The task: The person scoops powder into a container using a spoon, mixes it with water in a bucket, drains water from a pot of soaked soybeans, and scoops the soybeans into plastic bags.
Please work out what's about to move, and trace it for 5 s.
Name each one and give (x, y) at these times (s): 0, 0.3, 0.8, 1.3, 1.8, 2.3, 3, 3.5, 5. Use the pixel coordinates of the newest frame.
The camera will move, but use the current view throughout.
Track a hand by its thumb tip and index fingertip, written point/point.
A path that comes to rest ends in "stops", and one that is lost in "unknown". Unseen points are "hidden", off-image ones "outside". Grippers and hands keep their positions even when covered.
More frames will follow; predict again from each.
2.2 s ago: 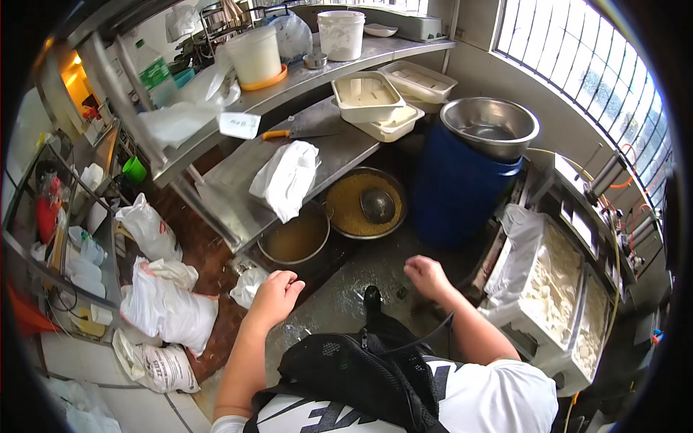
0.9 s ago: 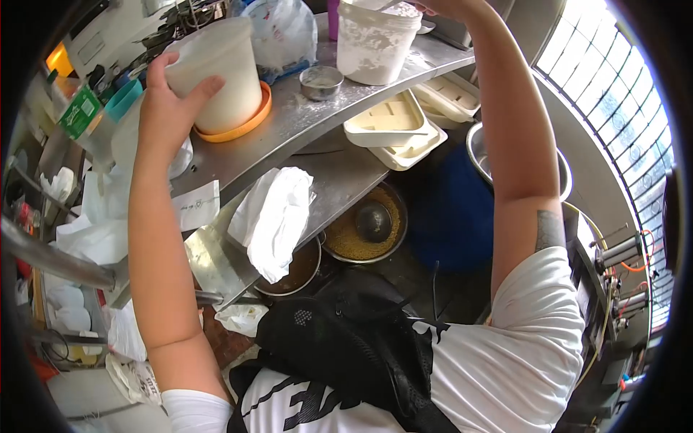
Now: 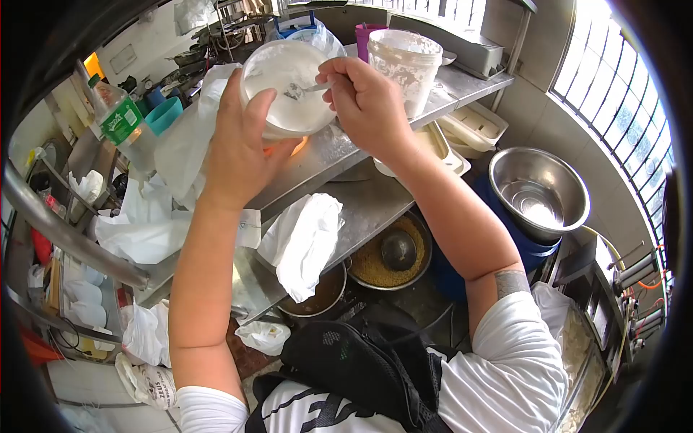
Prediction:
translucent plastic tub: (284, 89) (283, 87) (260, 88) (268, 89) (282, 87) (269, 85) (260, 100) (264, 99) (256, 100)
white powder-coated tub: (407, 67) (407, 67) (407, 67) (407, 67) (407, 67) (407, 67) (407, 67) (407, 67) (453, 98)
metal spoon: (309, 89) (318, 97) (331, 51) (378, 85) (314, 102) (330, 54) (380, 94) (326, 35) (448, 117)
left hand: (297, 136)/(278, 88) (296, 131)/(273, 81) (281, 116)/(243, 74) (282, 119)/(248, 75) (295, 134)/(272, 82) (287, 118)/(249, 71) (277, 108)/(228, 80) (277, 111)/(232, 77) (430, 131)/(431, 124)
right hand: (333, 77)/(323, 74) (353, 78)/(343, 74) (403, 38)/(396, 36) (403, 85)/(391, 80) (339, 82)/(328, 81) (389, 37)/(382, 34) (428, 88)/(421, 81) (364, 27)/(358, 19) (472, 114)/(462, 102)

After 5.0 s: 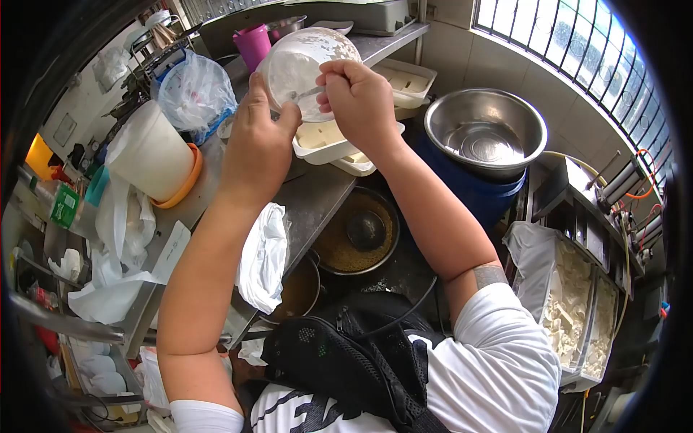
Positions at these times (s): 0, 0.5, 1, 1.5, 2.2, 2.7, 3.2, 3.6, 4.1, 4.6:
white powder-coated tub: (309, 71) (303, 73) (278, 61) (256, 66) (251, 69) (251, 69) (251, 69) (251, 69) (251, 69) hidden
metal spoon: (306, 94) (309, 94) (303, 43) (276, 32) (240, 111) (250, 25) hidden hidden hidden hidden
small metal cup: (235, 130) (235, 130) (235, 130) (235, 130) (235, 125) (234, 118) (188, 64) (160, 32) (272, 182) (477, 401)
left hand: (289, 118)/(285, 111) (289, 118)/(285, 109) (265, 97)/(261, 89) (237, 73)/(232, 74) (231, 144)/(202, 108) (246, 127)/(213, 103) (179, 36)/(173, 27) (175, 37)/(145, 35) outside (458, 427)/(510, 421)
right hand: (332, 80)/(319, 72) (325, 79)/(321, 68) (351, 30)/(344, 23) (337, 9)/(330, 3) (257, 88)/(250, 85) (276, 8)/(270, 5) (304, 161)/(302, 156) (390, 239)/(388, 244) (404, 269)/(403, 265) (503, 424)/(485, 401)

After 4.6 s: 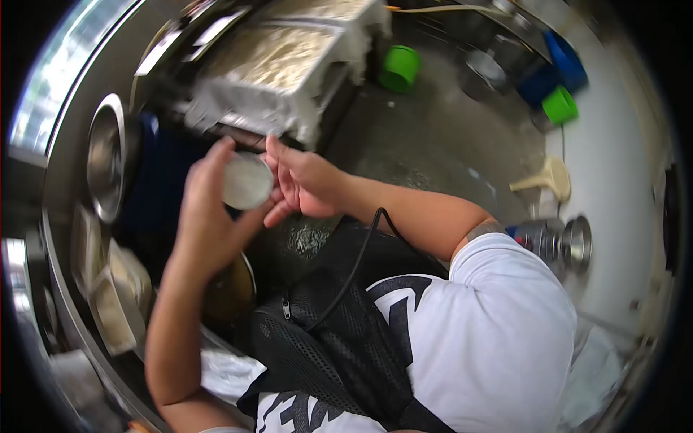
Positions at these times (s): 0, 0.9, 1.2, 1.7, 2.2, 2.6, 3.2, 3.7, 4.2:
small metal cup: (246, 182) (541, 156) (564, 142) (578, 131) (593, 127) (595, 126) (593, 110) (586, 93) (584, 73)
green plastic bucket: hidden (559, 105) (559, 105) (559, 105) (559, 105) (559, 105) (565, 103) (578, 96) (560, 79)
left hand: (264, 205)/(231, 141) (479, 137)/(470, 132) (494, 96)/(486, 94) (558, 101)/(553, 99) (569, 94)/(564, 90) (568, 94)/(563, 96) (564, 95)/(561, 96) (575, 84)/(571, 84) (563, 79)/(557, 79)
right hand: (271, 136)/(243, 172) (551, 150)/(540, 147) (571, 139)/(564, 133) (585, 131)/(579, 124) (599, 128)/(594, 122) (601, 126)/(597, 121) (599, 110)/(595, 108) (587, 90)/(588, 89) (588, 72)/(582, 69)

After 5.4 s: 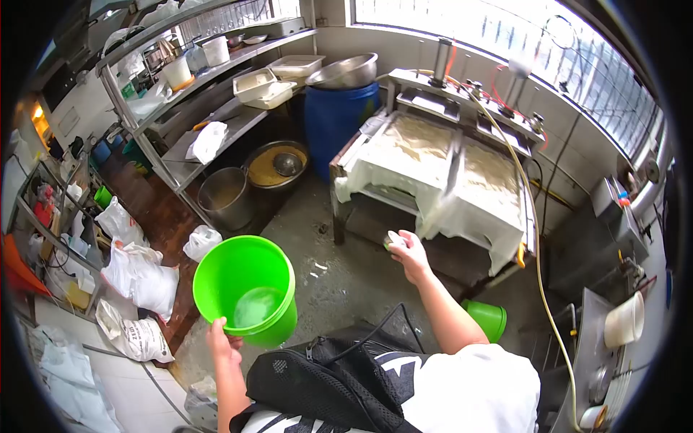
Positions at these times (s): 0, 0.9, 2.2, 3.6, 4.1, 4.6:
small metal cup: (394, 240) (231, 78) (202, 70) stops
green plastic bucket: (247, 290) (223, 156) (244, 128) (245, 125) (285, 124) (282, 133)
large steel basin: (344, 73) (344, 73) (328, 62) (186, 140) stops
left hand: (221, 318)/(226, 318) (199, 165)/(200, 169) (222, 126)/(224, 128) (221, 121)/(224, 121) (265, 120)/(265, 123) (265, 123)/(263, 128)
right hand: (391, 246)/(399, 232) (221, 80)/(229, 70) (349, 60)/(353, 59) (299, 121)/(301, 124) (336, 103)/(338, 104) (340, 99)/(341, 100)

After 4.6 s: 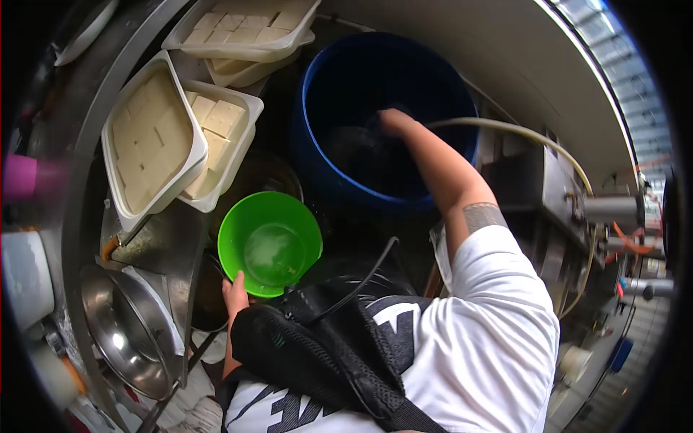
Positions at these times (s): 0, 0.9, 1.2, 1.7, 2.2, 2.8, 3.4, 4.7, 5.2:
green plastic bucket: (270, 244) (265, 245) (254, 245) (247, 288) (255, 319) (238, 332) (232, 360) (397, 412) (461, 422)
white plastic jug scoop: (355, 146) (377, 126) (377, 104) (357, 256) (324, 368) (409, 171) hidden hidden hidden
left hand: (239, 271)/(237, 271) (266, 286)/(259, 281) (246, 289)/(244, 285) (233, 319)/(233, 313) (244, 339)/(243, 333) (236, 361)/(233, 355) (221, 374)/(219, 368) (370, 410)/(367, 405) (460, 422)/(459, 419)
right hand: (380, 128)/(378, 121) (374, 126)/(375, 119) (385, 94)/(391, 94) (382, 177)/(377, 126) (308, 351)/(280, 336) (442, 105)/(475, 88) (427, 252)/(430, 217) outside outside

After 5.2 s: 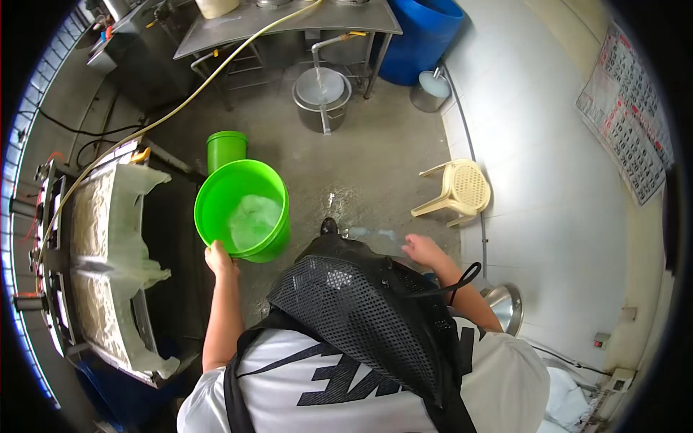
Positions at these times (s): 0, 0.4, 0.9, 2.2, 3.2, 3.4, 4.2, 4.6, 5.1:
green plastic bucket: (243, 211) (256, 144) (276, 72) outside stops
left hand: (217, 241)/(218, 240) (227, 163)/(227, 166) (259, 90)/(257, 93) outside unknown
right hand: (403, 249)/(407, 242) (446, 244)/(448, 241) (438, 168)/(441, 169) (407, 15)/(405, 17) outside outside unknown

